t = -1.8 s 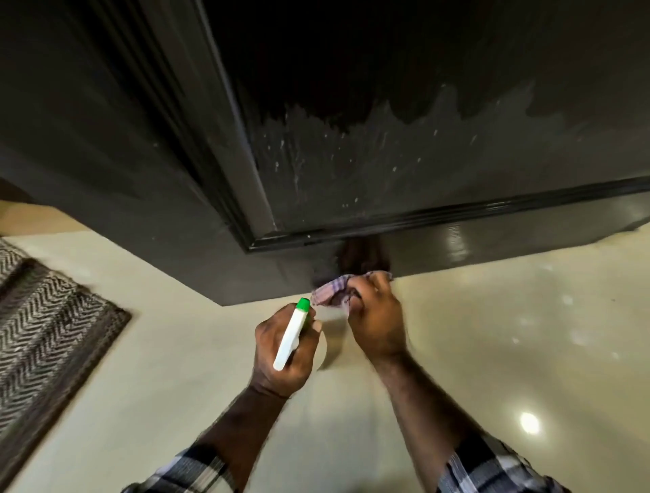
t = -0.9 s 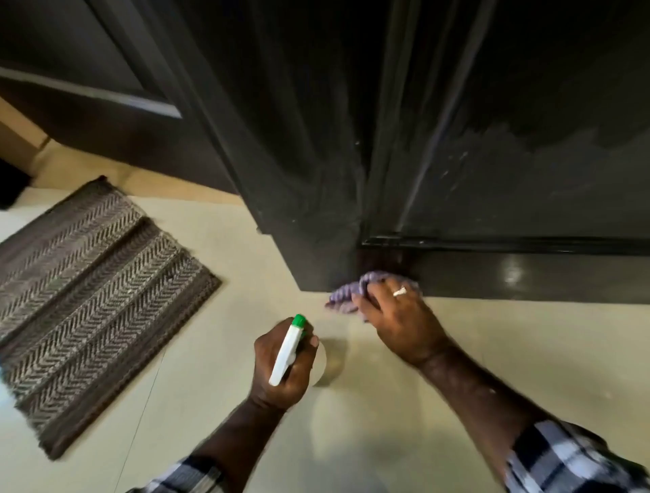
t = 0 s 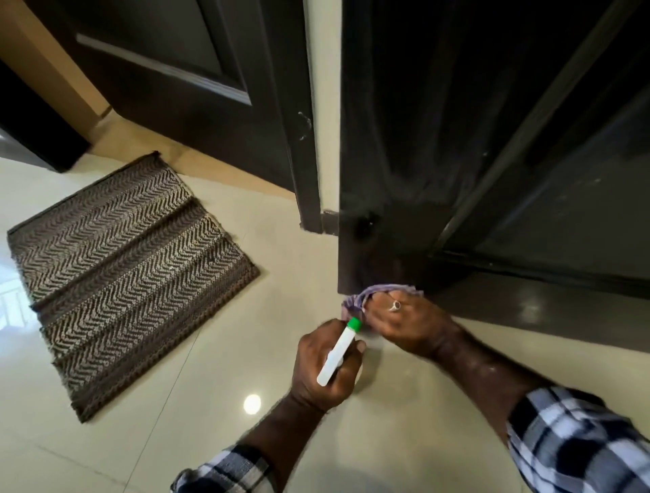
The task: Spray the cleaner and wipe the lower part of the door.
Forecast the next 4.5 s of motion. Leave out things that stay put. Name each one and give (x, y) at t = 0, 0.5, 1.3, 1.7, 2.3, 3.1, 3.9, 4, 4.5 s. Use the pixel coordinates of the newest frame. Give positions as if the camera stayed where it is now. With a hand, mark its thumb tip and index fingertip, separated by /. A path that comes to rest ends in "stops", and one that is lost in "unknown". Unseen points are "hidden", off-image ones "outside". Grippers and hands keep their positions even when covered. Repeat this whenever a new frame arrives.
white spray bottle with green nozzle: (340, 354) (344, 335) (313, 304) (375, 390) outside outside (499, 264) (476, 271) (492, 283)
purple checked cloth: (374, 298) (385, 294) outside (487, 290) outside outside (624, 129) (573, 226) (608, 252)
left hand: (354, 341)/(349, 350) (355, 323)/(358, 326) (340, 275)/(352, 265) (424, 372)/(440, 375) outside outside/(603, 440) (550, 209)/(583, 226) (522, 215)/(574, 232) (553, 225)/(566, 225)
right hand: (374, 308)/(364, 297) (375, 301)/(371, 288) outside (531, 299)/(506, 282) outside outside (553, 217)/(554, 152) (563, 268)/(529, 223) (613, 272)/(609, 227)

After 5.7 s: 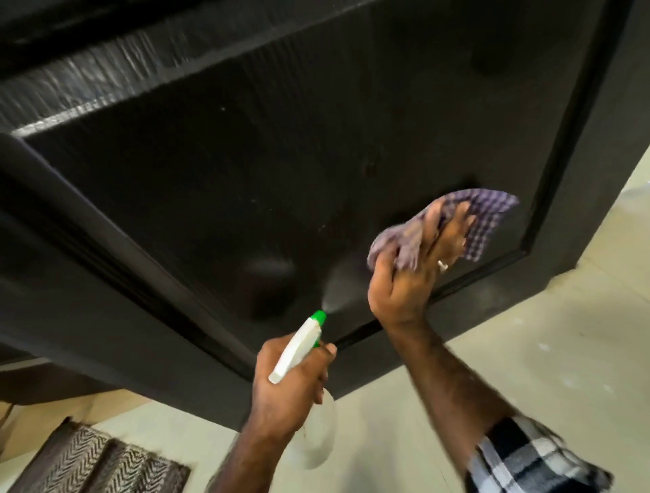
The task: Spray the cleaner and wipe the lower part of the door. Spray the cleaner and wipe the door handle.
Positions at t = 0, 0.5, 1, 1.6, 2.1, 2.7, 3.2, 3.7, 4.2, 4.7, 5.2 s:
white spray bottle with green nozzle: (307, 388) (283, 365) (308, 376) (395, 311) (436, 295) (444, 244) hidden hidden hidden hidden hidden
purple checked cloth: (447, 226) (367, 201) (394, 197) (539, 179) (472, 266) (580, 239) outside hidden hidden hidden hidden
left hand: (332, 343)/(321, 361) (291, 304)/(300, 334) (314, 308)/(329, 341) (419, 248)/(419, 286) (446, 239)/(456, 271) (492, 147)/(492, 227) unknown
right hand: (393, 242)/(433, 211) (298, 244)/(335, 186) (341, 245)/(374, 195) (521, 188)/(545, 178) (481, 250)/(446, 269) outside/(543, 195) unknown

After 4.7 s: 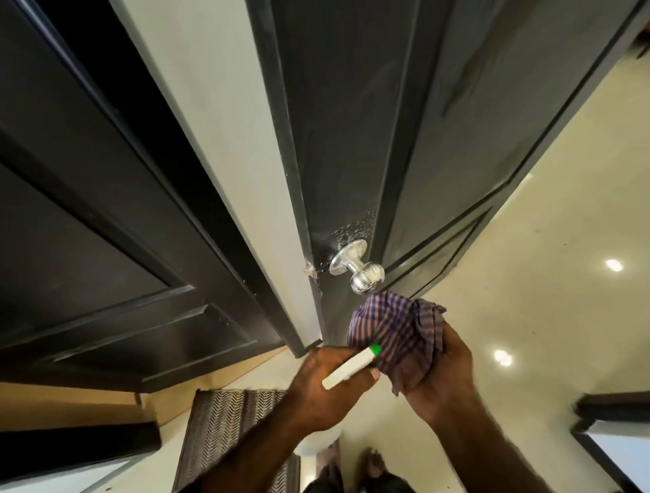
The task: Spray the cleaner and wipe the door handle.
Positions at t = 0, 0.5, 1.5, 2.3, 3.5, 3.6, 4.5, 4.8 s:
white spray bottle with green nozzle: (335, 391) (320, 387) (253, 332) (290, 326) (289, 326) (281, 329) (277, 323) (266, 320)
purple checked cloth: (396, 333) (423, 289) (350, 273) (368, 281) (337, 259) (357, 252) (346, 264) (334, 183)
dark paneled door with silver knob: (427, 132) (427, 132) (464, 87) (427, 119) (421, 111) (416, 102) (440, 92) (458, 88)
left hand: (377, 369)/(366, 384) (351, 337)/(348, 350) (297, 301)/(292, 306) (313, 287)/(308, 291) (302, 280)/(295, 277) (295, 282)/(292, 285) (294, 274)/(278, 270) (288, 273)/(286, 280)
right hand: (427, 321)/(396, 308) (401, 293)/(392, 271) (342, 289)/(355, 260) (376, 251)/(351, 258) (327, 295)/(330, 254) (348, 269)/(356, 231) (328, 289)/(334, 245) (322, 222)/(338, 171)

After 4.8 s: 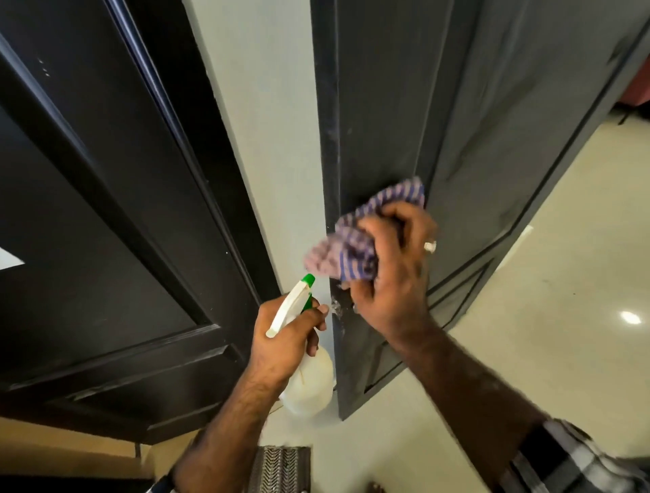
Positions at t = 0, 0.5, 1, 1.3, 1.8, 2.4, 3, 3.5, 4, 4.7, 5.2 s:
white spray bottle with green nozzle: (303, 349) (272, 353) (281, 362) (281, 357) (278, 360) (300, 358) (317, 355) (325, 348) (321, 346) (319, 352) (310, 346)
purple checked cloth: (364, 234) (360, 298) (386, 297) (369, 315) (375, 320) (360, 321) (398, 316) (390, 325) (404, 325) (374, 305) (379, 318)
dark paneled door with silver knob: (457, 163) (462, 158) (457, 160) (447, 151) (461, 148) (462, 157) (458, 171) (450, 180) (449, 176) (443, 183) (449, 168)
left hand: (322, 307)/(320, 314) (300, 320)/(297, 319) (311, 337)/(304, 337) (311, 334)/(303, 325) (305, 338)/(301, 330) (325, 336)/(327, 336) (342, 341)/(335, 332) (351, 330)/(344, 320) (349, 329)/(344, 319) (350, 325)/(339, 313) (340, 325)/(333, 314)
right hand: (353, 265)/(367, 225) (360, 305)/(370, 294) (368, 305)/(383, 295) (320, 351)/(366, 300) (362, 303)/(374, 311) (366, 329)/(389, 305) (397, 296)/(378, 301) (387, 327)/(385, 307) (400, 323)/(395, 312) (367, 331)/(380, 303) (371, 291)/(359, 316)

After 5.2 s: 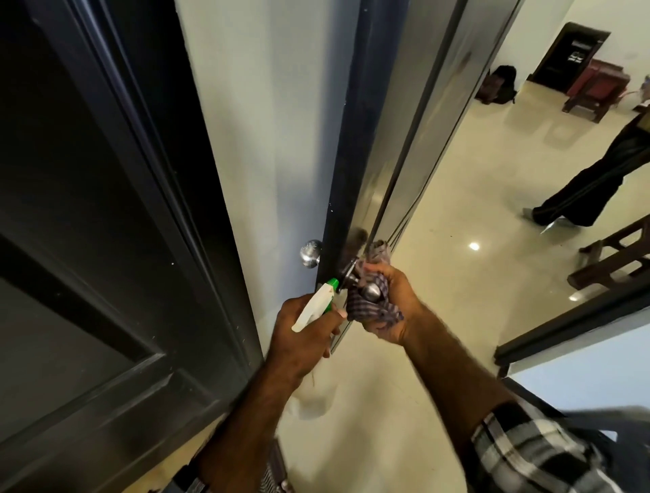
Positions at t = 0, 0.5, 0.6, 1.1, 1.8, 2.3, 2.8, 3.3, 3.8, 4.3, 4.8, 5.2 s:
white spray bottle with green nozzle: (313, 341) (312, 345) (309, 343) (306, 342) (353, 350) (402, 350) (441, 270) (429, 244) (424, 244) (448, 214) (466, 177) (479, 164)
purple checked cloth: (372, 293) (352, 269) (350, 285) (364, 291) (356, 281) (423, 285) (450, 208) (404, 201) (411, 170) (446, 124) (460, 88) (493, 51)
dark paneled door with silver knob: (406, 137) (409, 135) (408, 134) (411, 123) (394, 139) (396, 98) stops
left hand: (340, 309)/(325, 301) (334, 314)/(320, 304) (332, 316)/(319, 304) (328, 309)/(327, 305) (363, 307)/(347, 300) (421, 306)/(400, 312) (449, 239)/(437, 241) (429, 203)/(388, 219) (425, 197)/(374, 218) (439, 170)/(418, 188) (461, 123)/(433, 145) (464, 119)/(465, 143)
right hand: (357, 269)/(351, 296) (333, 299)/(361, 252) (343, 321)/(358, 264) (351, 279)/(347, 282) (354, 302)/(347, 270) (421, 282)/(412, 272) (460, 191)/(433, 199) (401, 210)/(399, 187) (403, 193)/(413, 155) (433, 135)/(449, 100) (447, 107)/(452, 67) (479, 60)/(490, 39)

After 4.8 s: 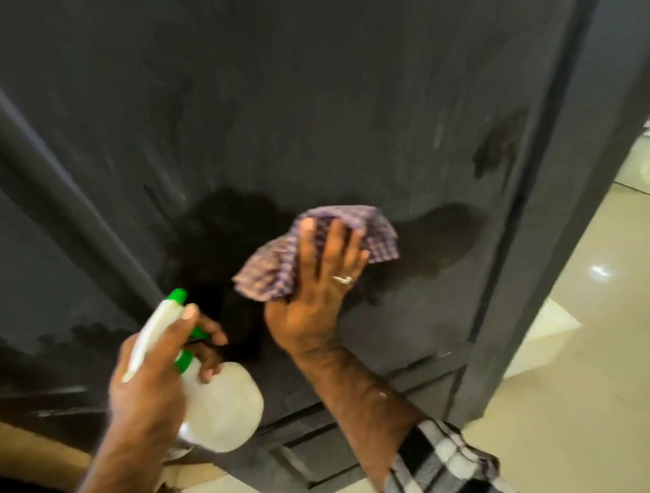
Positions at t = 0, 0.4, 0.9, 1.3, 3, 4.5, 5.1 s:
white spray bottle with green nozzle: (201, 376) (268, 364) (228, 401) (238, 409) outside outside (50, 473)
purple checked cloth: (317, 249) (466, 190) (323, 269) (463, 263) (315, 404) (187, 426) (171, 424)
dark paneled door with silver knob: (315, 193) (315, 193) (315, 193) (315, 193) (315, 193) (277, 274) (263, 274)
left hand: (191, 310)/(202, 318) (263, 296)/(281, 325) (222, 331)/(242, 362) (233, 342)/(251, 370) (205, 432)/(217, 462) (86, 452)/(93, 435) (81, 445)/(94, 421)
right hand: (270, 273)/(293, 226) (430, 203)/(464, 172) (288, 311)/(294, 274) (424, 274)/(448, 264) (335, 378)/(310, 388) (191, 409)/(205, 405) (153, 433)/(174, 416)

